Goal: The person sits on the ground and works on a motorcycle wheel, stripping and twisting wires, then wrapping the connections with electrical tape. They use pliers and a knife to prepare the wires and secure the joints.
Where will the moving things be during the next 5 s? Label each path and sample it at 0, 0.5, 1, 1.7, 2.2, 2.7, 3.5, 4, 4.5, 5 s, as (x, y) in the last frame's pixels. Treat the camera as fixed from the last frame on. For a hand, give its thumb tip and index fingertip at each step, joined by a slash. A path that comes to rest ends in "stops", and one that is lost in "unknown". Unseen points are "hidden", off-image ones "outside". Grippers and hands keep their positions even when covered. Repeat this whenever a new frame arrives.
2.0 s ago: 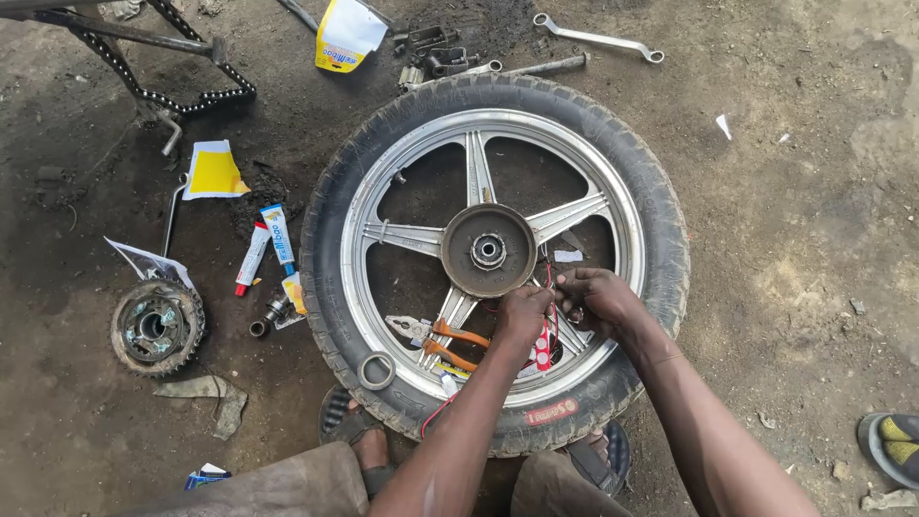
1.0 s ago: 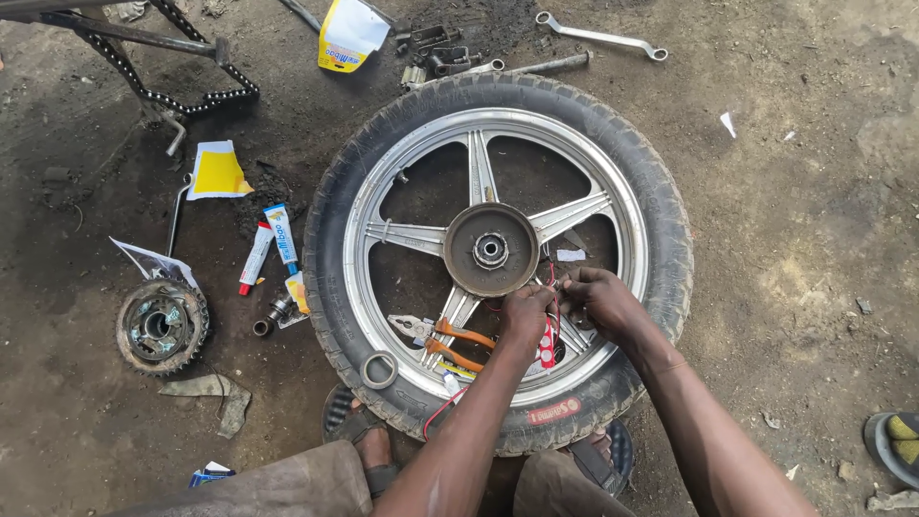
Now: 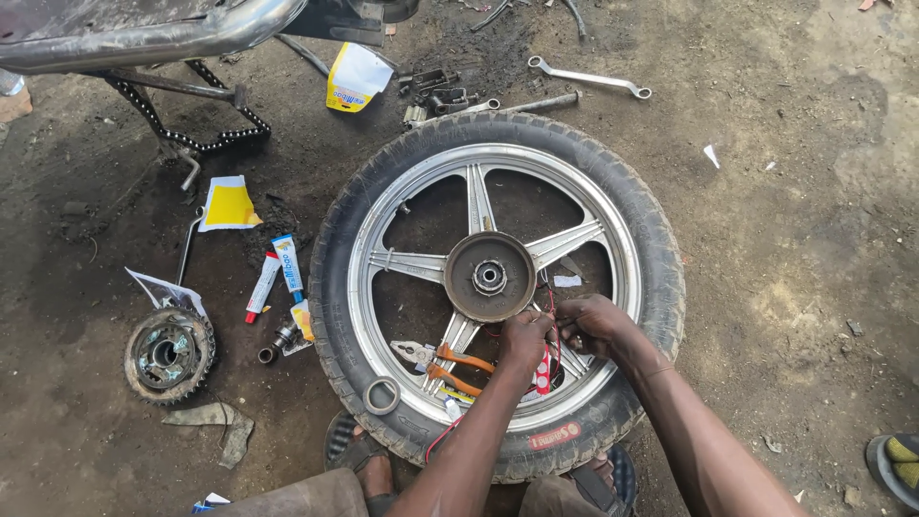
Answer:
right hand: (554, 319)/(558, 321) (563, 311)/(564, 307) (567, 307)/(563, 300) (562, 304)/(562, 311) (578, 297)/(576, 302) (551, 308)/(549, 314) (569, 318)/(567, 316) (551, 308)/(553, 319) (567, 313)/(561, 307) (561, 322)/(556, 320)

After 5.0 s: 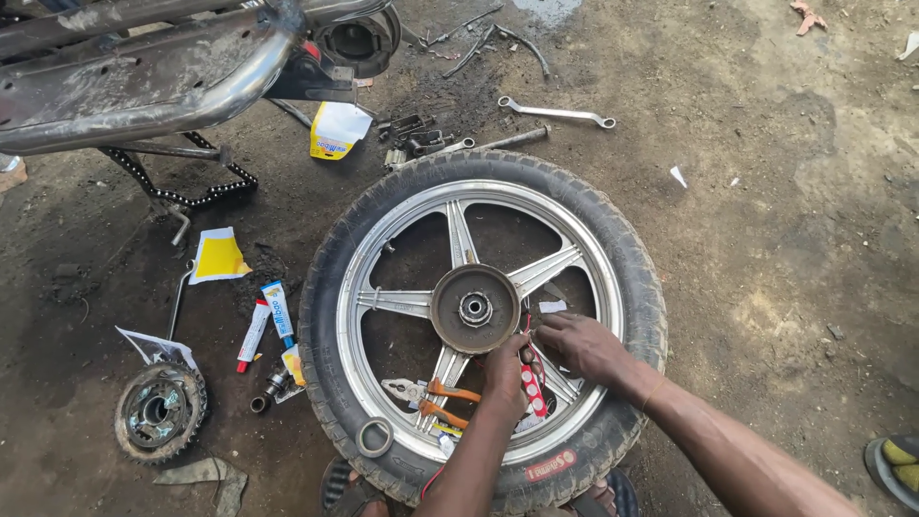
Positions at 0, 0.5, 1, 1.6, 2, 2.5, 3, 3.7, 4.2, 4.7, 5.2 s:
red LED module: (531, 389) (529, 393) (536, 403) (533, 405) (534, 394) (537, 403) (533, 412) hidden hidden hidden hidden
right hand: (547, 346)/(542, 344) (535, 332)/(531, 339) (540, 342)/(540, 337) (535, 340)/(541, 338) (538, 346)/(539, 339) (546, 325)/(545, 335) (546, 338)/(549, 339) (542, 336)/(544, 337) (550, 345)/(542, 342) (542, 328)/(543, 336) (545, 344)/(548, 342)

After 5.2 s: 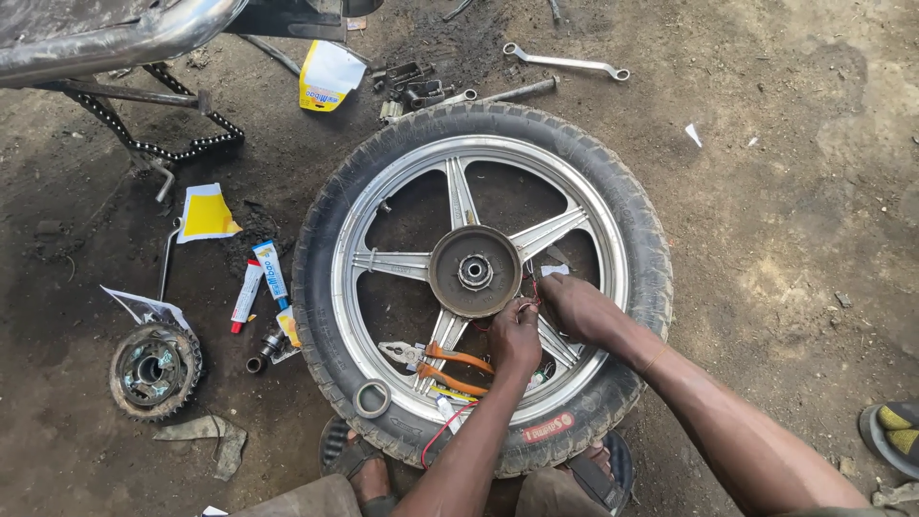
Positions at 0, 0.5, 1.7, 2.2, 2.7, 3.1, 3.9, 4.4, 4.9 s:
long red and black wire: (537, 304) (538, 304) (533, 300) (539, 304) (538, 304) (541, 312) (551, 323) (546, 324) (509, 425)
left hand: (528, 310)/(535, 304) (527, 309)/(535, 305) (522, 303)/(536, 310) (530, 308)/(537, 307) (529, 309)/(537, 310) (526, 306)/(537, 313) (527, 346)/(525, 335) (528, 347)/(524, 339) (532, 332)/(530, 330)
right hand: (545, 309)/(548, 307) (544, 311)/(546, 307) (541, 303)/(535, 302) (542, 295)/(541, 306) (537, 300)/(543, 302) (542, 295)/(542, 296) (554, 297)/(548, 301) (557, 326)/(557, 306) (521, 362)/(518, 354)

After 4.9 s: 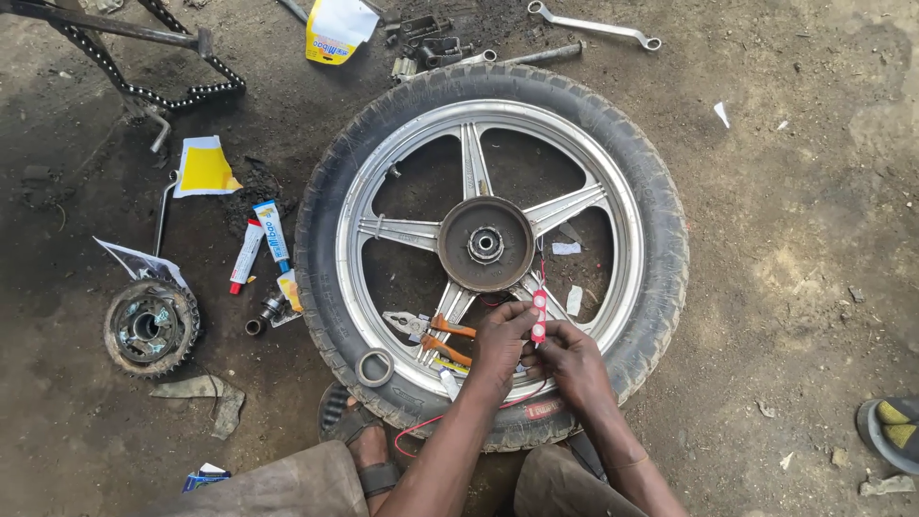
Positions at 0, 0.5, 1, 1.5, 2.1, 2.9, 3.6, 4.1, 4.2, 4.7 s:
long red and black wire: (514, 401) (449, 413) (497, 293) (498, 298) (503, 305) (447, 312) (451, 305) (468, 298) (468, 298) (477, 297)
left hand: (542, 310)/(540, 308) (538, 325)/(540, 324) (480, 297)/(491, 291) (478, 311)/(492, 307) (484, 318)/(489, 329) (350, 344)/(356, 339) (436, 310)/(439, 301) (459, 305)/(459, 301) (458, 304)/(456, 303) (466, 303)/(469, 302)
right hand: (529, 340)/(526, 331) (545, 329)/(547, 316) (549, 322)/(551, 317) (551, 325)/(557, 323) (553, 328)/(555, 326) (545, 328)/(546, 318) (479, 329)/(468, 299) (478, 335)/(467, 311) (479, 336)/(467, 312) (474, 345)/(468, 325)

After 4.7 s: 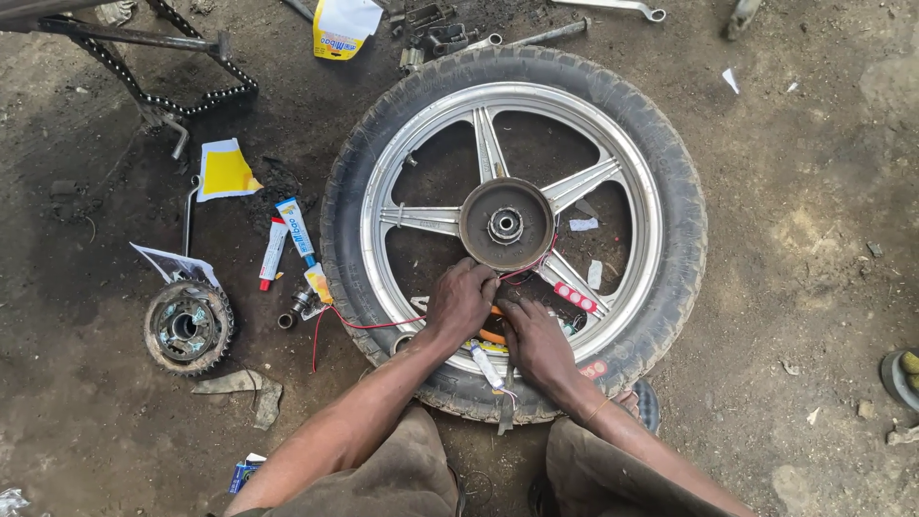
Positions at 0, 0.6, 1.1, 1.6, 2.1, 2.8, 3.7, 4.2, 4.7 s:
long red and black wire: (503, 279) (501, 284) (498, 285) (500, 283) (484, 291) (492, 300) (381, 323) stops
blue LED module with white back: (485, 366) (485, 366) (479, 375) (492, 302) (472, 290) (477, 306) stops
orange-handled pliers: (480, 320) (480, 320) (480, 320) (480, 320) (469, 322) (451, 346) stops
left hand: (493, 285)/(495, 284) (494, 287)/(496, 288) (489, 288)/(493, 287) (479, 320)/(496, 297) (473, 290)/(476, 287) (475, 302)/(476, 299) (475, 305)/(479, 292) (462, 306)/(473, 297) (459, 316)/(475, 297)
right hand: (502, 326)/(495, 307) (499, 377)/(506, 376) (503, 393)/(511, 396) (509, 301)/(506, 296) (489, 327)/(492, 312) (495, 294)/(495, 298) (476, 300)/(483, 295) (484, 300)/(488, 299) (490, 298)/(492, 296)

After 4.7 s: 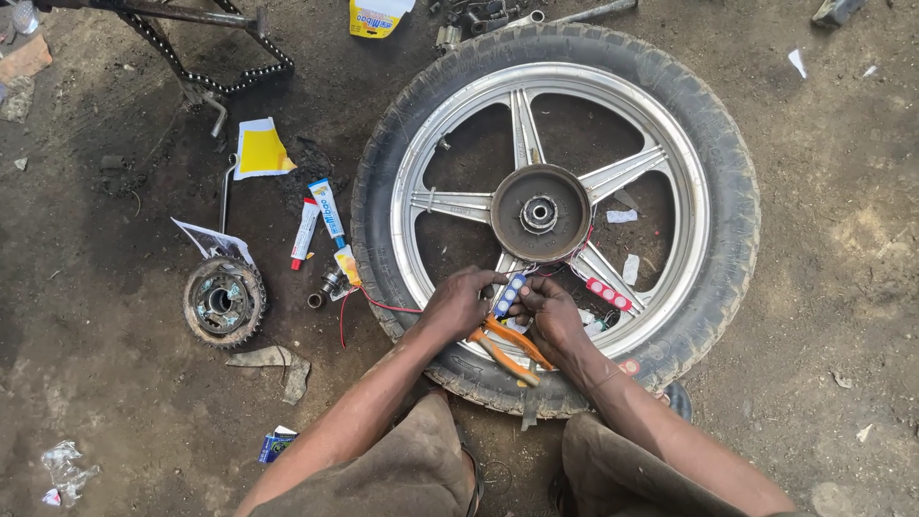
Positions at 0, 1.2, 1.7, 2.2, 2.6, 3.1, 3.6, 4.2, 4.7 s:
long red and black wire: (409, 310) (409, 310) (409, 310) (521, 270) (517, 270) (511, 272) (511, 271) (531, 272) (552, 288)
left hand: (487, 304)/(504, 285) (493, 310)/(511, 282) (492, 312)/(513, 282) (492, 312)/(513, 281) (491, 315)/(509, 268) (493, 313)/(491, 263) (493, 312)/(495, 268) (524, 282)/(522, 281) (545, 295)/(547, 292)
right hand: (519, 288)/(521, 286) (513, 290)/(515, 292) (518, 287)/(522, 286) (521, 271)/(528, 271) (519, 274)/(528, 274) (518, 272)/(527, 271) (528, 268)/(530, 271) (534, 271)/(539, 277) (552, 347)/(559, 362)

